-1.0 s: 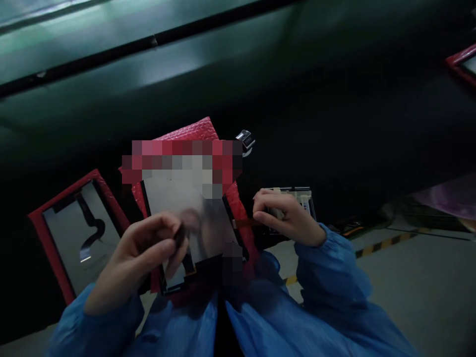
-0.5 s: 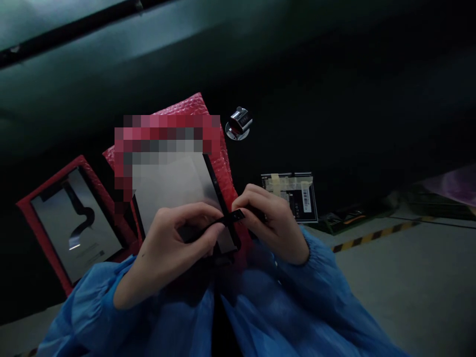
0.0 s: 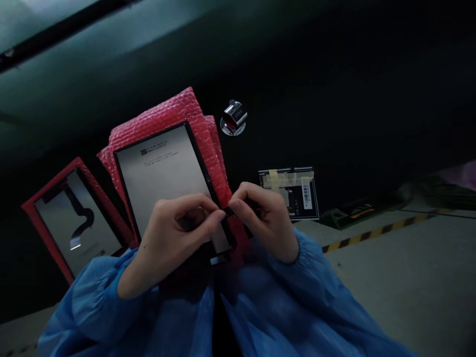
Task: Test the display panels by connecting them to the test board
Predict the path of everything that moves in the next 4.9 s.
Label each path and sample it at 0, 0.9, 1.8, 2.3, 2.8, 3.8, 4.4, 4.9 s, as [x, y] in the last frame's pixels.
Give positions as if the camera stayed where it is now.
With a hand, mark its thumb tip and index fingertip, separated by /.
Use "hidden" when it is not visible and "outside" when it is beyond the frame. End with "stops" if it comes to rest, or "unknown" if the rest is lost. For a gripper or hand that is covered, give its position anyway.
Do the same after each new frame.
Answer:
orange test ribbon cable: hidden hidden [230, 214] [232, 206] [233, 199] stops
left hand: [223, 211]/[221, 220] [223, 215]/[225, 227] [226, 215]/[230, 227] [228, 219]/[229, 232] [110, 224]/[120, 222] [131, 256]/[140, 264] [138, 257]/[141, 269] [137, 261]/[141, 269]
right hand: [227, 197]/[234, 214] [220, 202]/[230, 217] [235, 199]/[227, 220] [226, 219]/[229, 225] [272, 229]/[250, 209] [172, 266]/[172, 226] [182, 258]/[174, 227] [165, 267]/[168, 228]

